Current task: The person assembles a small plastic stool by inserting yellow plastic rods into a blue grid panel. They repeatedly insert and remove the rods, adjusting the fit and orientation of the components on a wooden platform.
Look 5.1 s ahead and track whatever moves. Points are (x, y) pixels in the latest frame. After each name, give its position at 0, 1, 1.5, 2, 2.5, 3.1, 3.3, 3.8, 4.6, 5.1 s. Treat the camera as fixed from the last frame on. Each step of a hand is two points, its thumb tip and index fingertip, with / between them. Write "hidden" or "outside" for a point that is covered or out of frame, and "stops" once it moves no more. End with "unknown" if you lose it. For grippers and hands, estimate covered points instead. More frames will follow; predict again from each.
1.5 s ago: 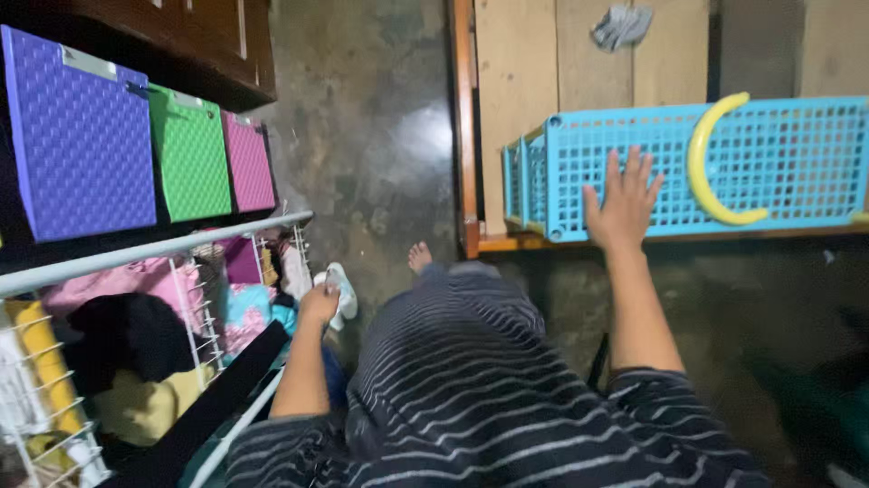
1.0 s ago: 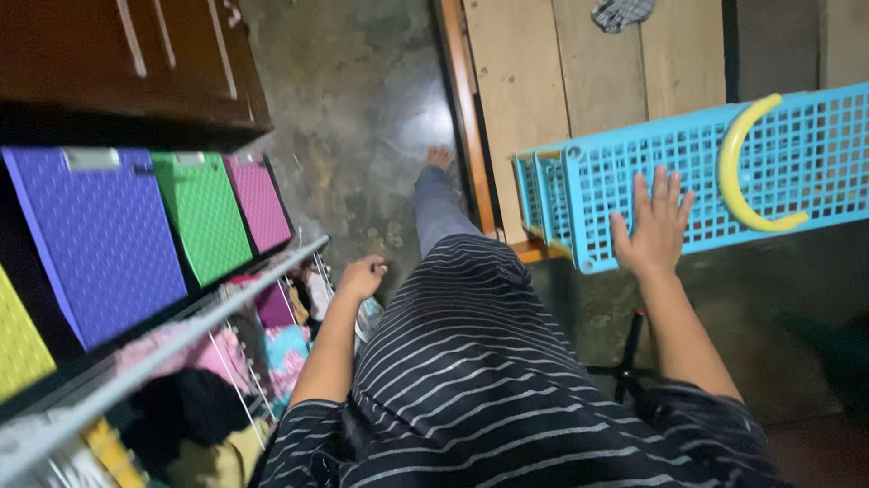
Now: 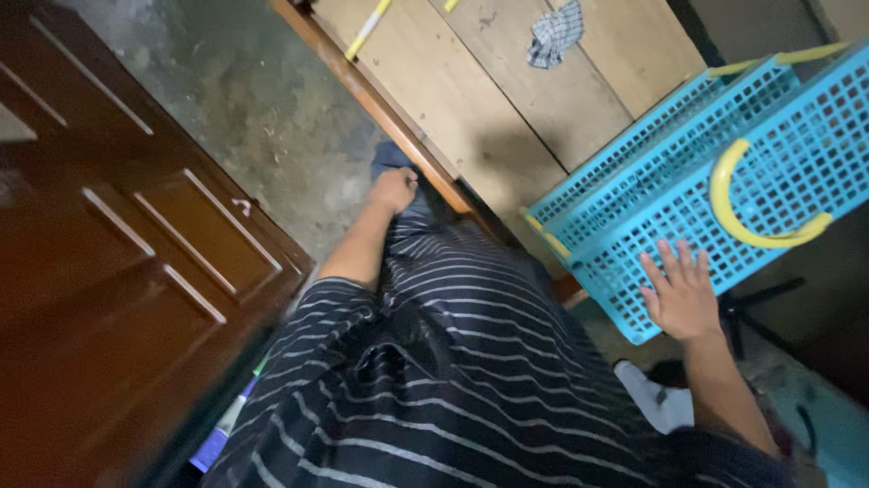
yellow plastic rod: (451, 5) (451, 5) (451, 5) (463, 21) outside (469, 101) (459, 123) (462, 98) (543, 329) (739, 452)
yellow plastic rod: hidden outside outside outside outside (486, 47) (477, 86) (470, 77) outside outside
left hand: (414, 184)/(412, 176) (405, 112)/(401, 112) (460, 7)/(453, 15) (461, 23)/(457, 15) outside (454, 110)/(459, 95) (442, 133)/(445, 123) (454, 126)/(457, 106) (520, 343)/(532, 335) (638, 397)/(611, 390)
right hand: (642, 290)/(644, 256) (603, 217)/(667, 250) (608, 203)/(664, 234) (602, 220)/(659, 235) (598, 214)/(660, 236) (603, 231)/(670, 246) (608, 227)/(673, 242) (497, 300)/(528, 289) (539, 329)/(541, 313) (758, 465)/(751, 448)

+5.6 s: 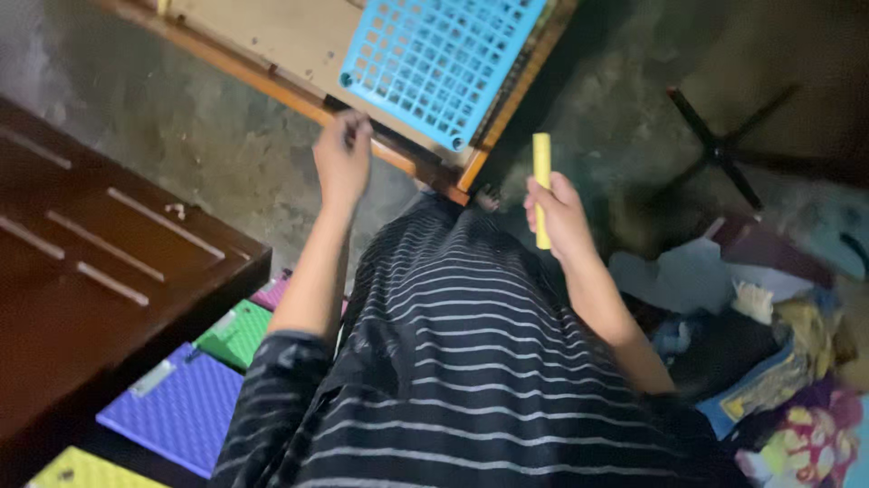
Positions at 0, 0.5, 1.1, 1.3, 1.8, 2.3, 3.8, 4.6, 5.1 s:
yellow plastic rod: (542, 190) (535, 183) (488, 128) (495, 132) (492, 125) (514, 108) (443, 174) (674, 28) (660, 43)
left hand: (367, 123)/(362, 115) (341, 64)/(337, 80) (408, 144)/(407, 138) (446, 162)/(435, 159) (449, 137)/(441, 130) (462, 112)/(464, 115) (370, 177)/(369, 158) (536, 176)/(521, 205) (553, 178)/(544, 181)
right hand: (530, 181)/(531, 186) (527, 190)/(524, 172) (504, 142)/(500, 119) (510, 138)/(501, 118) (519, 127)/(497, 109) (557, 117)/(537, 92) (479, 177)/(475, 149) (671, 48)/(688, 53) (679, 50)/(685, 63)

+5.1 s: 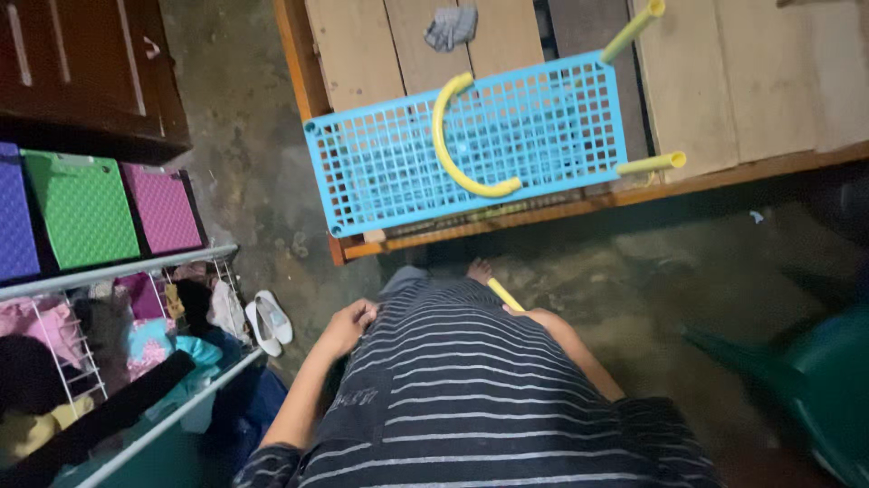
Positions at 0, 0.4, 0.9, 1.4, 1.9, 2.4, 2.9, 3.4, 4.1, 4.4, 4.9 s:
yellow plastic rod: (506, 297) (482, 288) (355, 203) (377, 177) (374, 174) (420, 225) (361, 249) (351, 237) (327, 244) (318, 236) (322, 230)
left hand: (374, 310)/(372, 306) (359, 232)/(358, 204) (358, 191)/(369, 183) (287, 185)/(266, 138) (279, 128)/(300, 127) (293, 196)/(294, 182) (323, 239)/(308, 210) (281, 252)/(276, 240) (312, 248)/(295, 217) (321, 252)/(311, 216) (319, 241)/(320, 226)
right hand: (508, 311)/(509, 321) (485, 306)/(486, 309) (377, 234)/(372, 241) (372, 202)/(380, 187) (382, 201)/(383, 185) (429, 245)/(436, 234) (386, 259)/(391, 250) (366, 255)/(370, 243) (339, 255)/(344, 242) (324, 244)/(333, 238) (238, 214)/(241, 179)

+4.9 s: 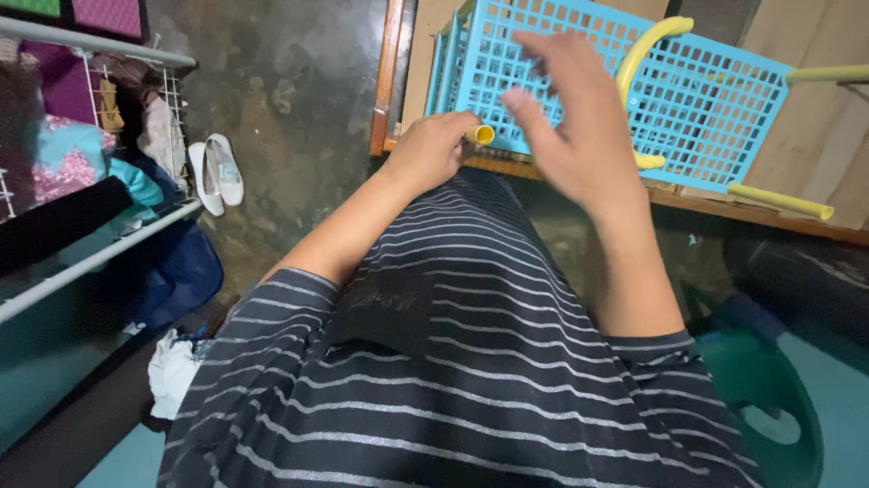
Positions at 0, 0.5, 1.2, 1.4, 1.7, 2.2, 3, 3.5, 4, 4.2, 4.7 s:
blue plastic grid rack with yellow handle: (625, 95) (625, 95) (625, 95) (625, 95) (625, 95) (625, 95) (606, 131) (468, 123) (494, 117) (528, 115) (516, 120)
yellow plastic rod: (475, 134) (476, 138) (476, 144) (476, 145) hidden hidden hidden (381, 89) (385, 103) (383, 102) (375, 97)
left hand: (462, 145)/(477, 129) (481, 147)/(494, 118) (482, 128)/(498, 90) (492, 156)/(493, 124) (484, 145)/(492, 119) (492, 137)/(503, 84) (508, 181)/(524, 140) (402, 133)/(402, 113) (408, 125)/(380, 123) (398, 126)/(379, 118) (404, 116)/(397, 111)
right hand: (509, 100)/(524, 50) (427, 138)/(444, 27) (372, 161)/(393, 39) (418, 171)/(458, 1) (396, 166)/(417, 39) (385, 170)/(399, 57) (520, 169)/(556, 112) (505, 157)/(515, 150) (520, 157)/(534, 125) (536, 158)/(553, 114) (521, 162)/(551, 118)

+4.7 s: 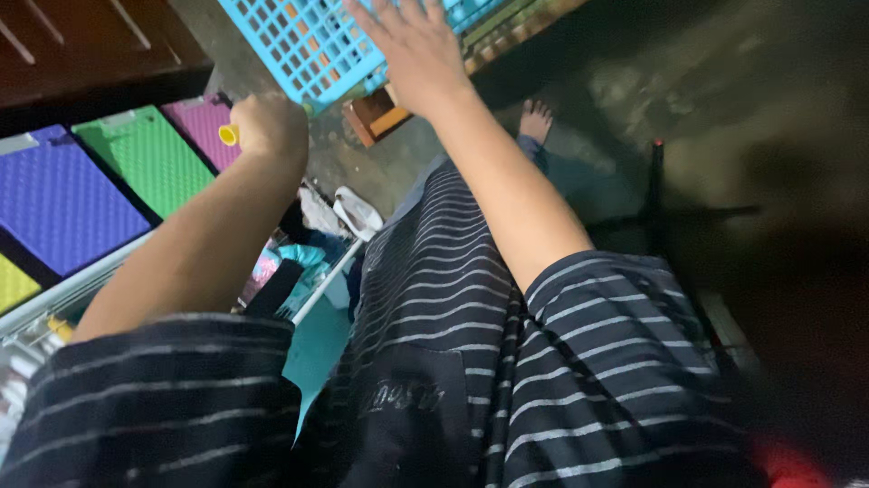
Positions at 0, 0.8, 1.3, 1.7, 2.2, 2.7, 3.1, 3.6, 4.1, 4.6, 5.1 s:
blue plastic grid rack with yellow handle: (346, 34) (349, 44) (354, 18) outside outside outside outside outside outside outside outside
yellow plastic rod: (247, 129) (245, 126) (260, 117) (272, 110) (264, 115) (257, 120) (254, 121) (250, 124) (280, 118) (280, 118) (274, 128)
left hand: (285, 119)/(283, 118) (294, 123)/(283, 122) (289, 122)/(275, 123) (287, 131)/(278, 130) (289, 126)/(281, 133) (281, 122)/(275, 113) (290, 127)/(282, 118) (302, 129)/(300, 121) (308, 224)/(308, 218) (290, 219)/(296, 211) (283, 62)/(288, 47)
right hand: (399, 64)/(354, 0) (387, 62)/(360, 3) (403, 41)/outside (400, 37)/outside (402, 51)/outside (403, 43)/outside (402, 53)/outside (393, 67)/outside (407, 64)/outside (397, 69)/outside (251, 158)/(259, 147)

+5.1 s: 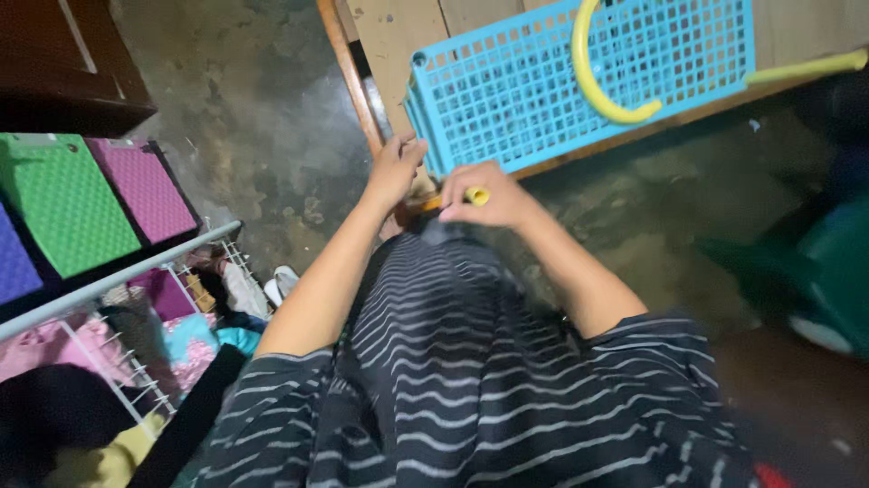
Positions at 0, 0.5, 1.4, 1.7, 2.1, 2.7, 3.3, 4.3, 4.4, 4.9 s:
blue plastic grid rack with yellow handle: (584, 75) (582, 102) (517, 127) stops
left hand: (423, 144)/(415, 134) (451, 134)/(428, 129) (209, 256)/(209, 261) (225, 241)/(223, 239) (196, 146)/(199, 157) (241, 95)/(240, 99) (198, 81)/(196, 88) outside outside outside
right hand: (443, 217)/(456, 208) (447, 175)/(456, 189) (387, 299)/(393, 296) (472, 221)/(491, 209) (456, 140)/(536, 121) (452, 129)/(500, 129) (363, 9)/outside outside outside outside

